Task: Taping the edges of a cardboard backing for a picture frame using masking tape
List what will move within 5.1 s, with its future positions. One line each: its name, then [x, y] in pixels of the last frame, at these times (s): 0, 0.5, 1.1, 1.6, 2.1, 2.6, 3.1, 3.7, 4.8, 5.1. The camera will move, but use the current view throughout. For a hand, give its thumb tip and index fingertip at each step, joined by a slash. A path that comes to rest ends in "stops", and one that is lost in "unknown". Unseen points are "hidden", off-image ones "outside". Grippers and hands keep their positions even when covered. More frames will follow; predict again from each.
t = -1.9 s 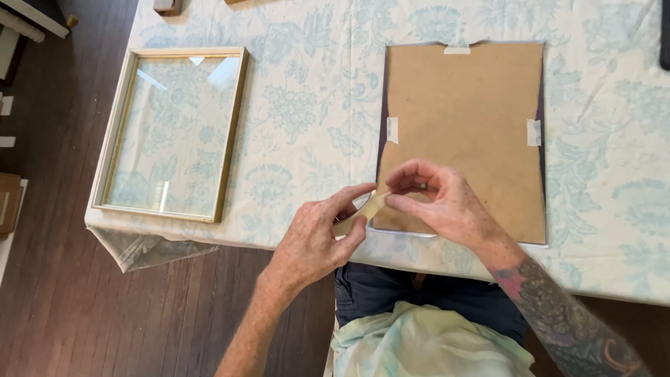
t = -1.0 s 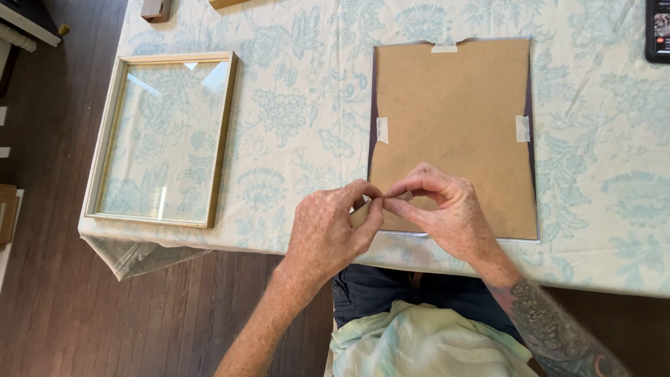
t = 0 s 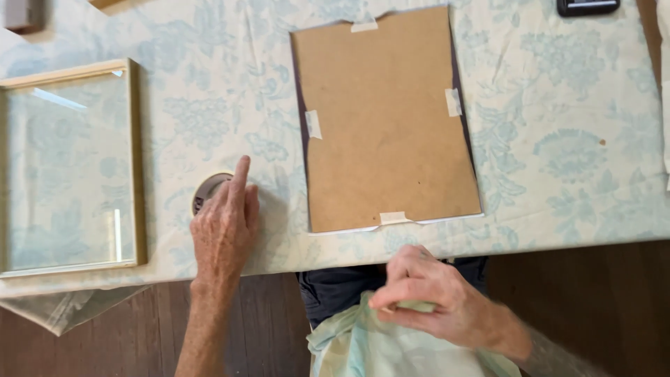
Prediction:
short strip of masking tape: [381, 308] [444, 257] [429, 248] [422, 238] [419, 231] [418, 228] [418, 226] [419, 224] [422, 219] [425, 216]
left hand: [251, 189]/[243, 159] [388, 254]/[378, 226] [418, 248]/[417, 249] [410, 245]/[413, 243] [395, 232]/[415, 209] [414, 241]/[417, 210] [413, 233]/[415, 209] [416, 227]/[415, 212] [421, 210]/[412, 213] [420, 209]/[413, 212]
right hand: [379, 312]/[373, 304] [447, 257]/[448, 255] [439, 249]/[438, 247] [436, 242]/[432, 240] [433, 236]/[427, 231] [433, 231]/[426, 227] [432, 231]/[423, 225] [432, 229]/[427, 223] [428, 219]/[429, 213] [428, 216]/[429, 209]

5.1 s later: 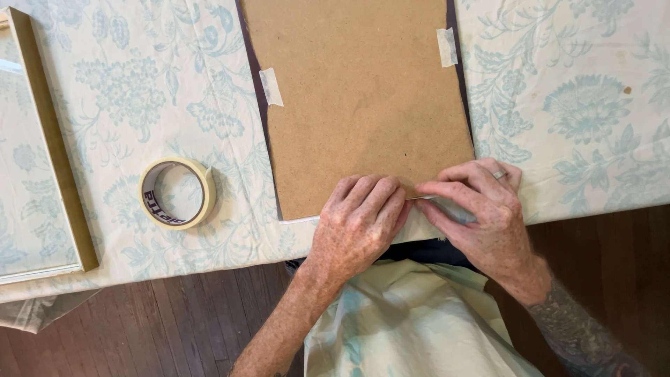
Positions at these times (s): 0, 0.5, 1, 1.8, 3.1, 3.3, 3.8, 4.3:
left hand: [408, 193]/[400, 196] [406, 192]/[405, 180] [381, 199]/[402, 174] [392, 197]/[399, 197] [402, 196]/[387, 195] [397, 192]/[387, 198] [401, 191]/[385, 198] [399, 188]/[393, 203]
right hand: [418, 197]/[419, 190] [419, 189]/[417, 183] [440, 188]/[419, 176] [410, 194]/[417, 191] [409, 209]/[414, 191] [414, 194]/[419, 195] [415, 197]/[421, 191] [412, 198]/[422, 187]

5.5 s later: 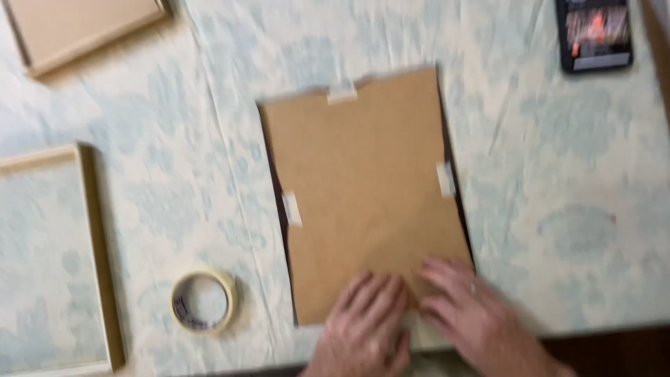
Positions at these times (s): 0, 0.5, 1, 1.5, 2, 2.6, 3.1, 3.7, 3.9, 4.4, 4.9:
short strip of masking tape: hidden [417, 321] [415, 318] [412, 315] [414, 316] [412, 309] hidden hidden hidden [412, 304] [410, 306]
left hand: [404, 330]/[407, 293] [415, 319]/[408, 314] [404, 323]/[400, 312] [384, 313]/[395, 309] [404, 306]/[396, 307] [392, 300]/[390, 299] [398, 297]/[400, 291] [404, 292]/[405, 281] [403, 293]/[404, 282] [398, 297]/[383, 285] [396, 283]/[381, 277]
right hand: [423, 313]/[426, 300] [422, 325]/[429, 316] [421, 324]/[428, 315] [422, 323]/[429, 314] [422, 324]/[430, 315] [423, 318]/[432, 310] [416, 315]/[432, 309] [414, 309]/[426, 290] [411, 305]/[430, 294] [420, 300]/[436, 286] [405, 312]/[434, 284]

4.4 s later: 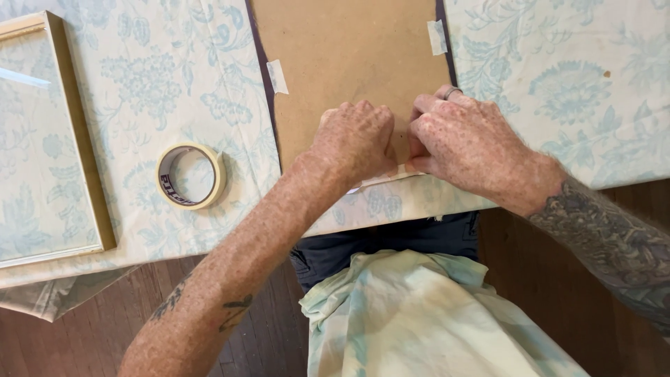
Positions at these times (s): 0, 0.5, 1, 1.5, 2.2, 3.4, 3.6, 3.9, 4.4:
left hand: [390, 164]/[376, 154] [388, 149]/[373, 148] [383, 159]/[378, 158] [371, 161]/[376, 154] [372, 164]/[379, 156] [401, 169]/[393, 166] [390, 170]/[394, 164] [377, 182]/[387, 163] [374, 181]/[381, 165]
right hand: [413, 165]/[429, 149] [397, 172]/[427, 143] [397, 177]/[418, 150] [394, 176]/[413, 150] [414, 159]/[420, 152] [428, 168]/[425, 156] [430, 171]/[425, 156] [422, 181]/[418, 178] [428, 185]/[424, 182]

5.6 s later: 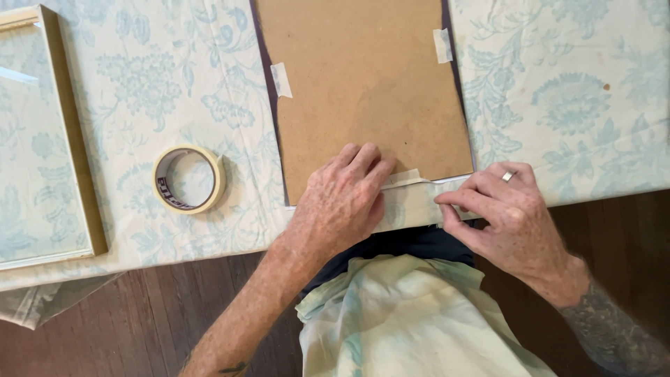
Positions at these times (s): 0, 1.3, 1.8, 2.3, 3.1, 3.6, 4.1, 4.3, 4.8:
masking tape roll: [188, 179] [243, 192] [270, 192] [237, 187] [196, 181] stops
short strip of masking tape: hidden [305, 190] [336, 189] [326, 188] [412, 202] [372, 231] [354, 221] stops
left hand: [372, 190]/[385, 171] [292, 209]/[297, 166] [317, 197]/[322, 188] [304, 195]/[313, 197] [245, 170]/[232, 139] [322, 229]/[309, 222] [355, 233]/[334, 218] [339, 222]/[345, 222] [348, 223]/[343, 215]
right hand: [445, 198]/[440, 203] [323, 193]/[317, 172] [322, 198]/[321, 186] [313, 193]/[312, 185] [403, 210]/[402, 193] [382, 228]/[377, 226] [368, 223]/[363, 217] [370, 220]/[363, 221] [373, 218]/[361, 215]

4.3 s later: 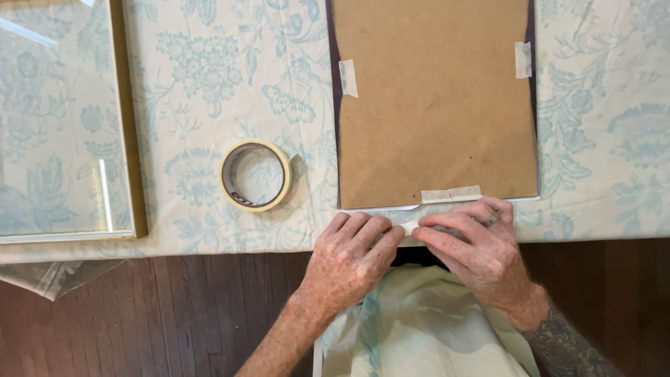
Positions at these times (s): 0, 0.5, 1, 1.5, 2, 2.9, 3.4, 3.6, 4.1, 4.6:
short strip of masking tape: [409, 227] [405, 226] [400, 219] [405, 220] [408, 200] [412, 179] [407, 226] [412, 224] [408, 218] [404, 212]
left hand: [392, 230]/[397, 231] [399, 231]/[395, 223] [392, 228]/[383, 215] [354, 217]/[362, 206] [384, 212]/[383, 211] [385, 206]/[394, 200] [395, 202]/[391, 199] stops
right hand: [422, 231]/[416, 232] [421, 229]/[412, 224] [419, 225]/[409, 218] [417, 225]/[412, 223] [419, 210]/[417, 202] [415, 198]/[424, 183] [413, 231]/[414, 231] [418, 228]/[422, 229] [415, 221]/[415, 222] [409, 218]/[410, 220]

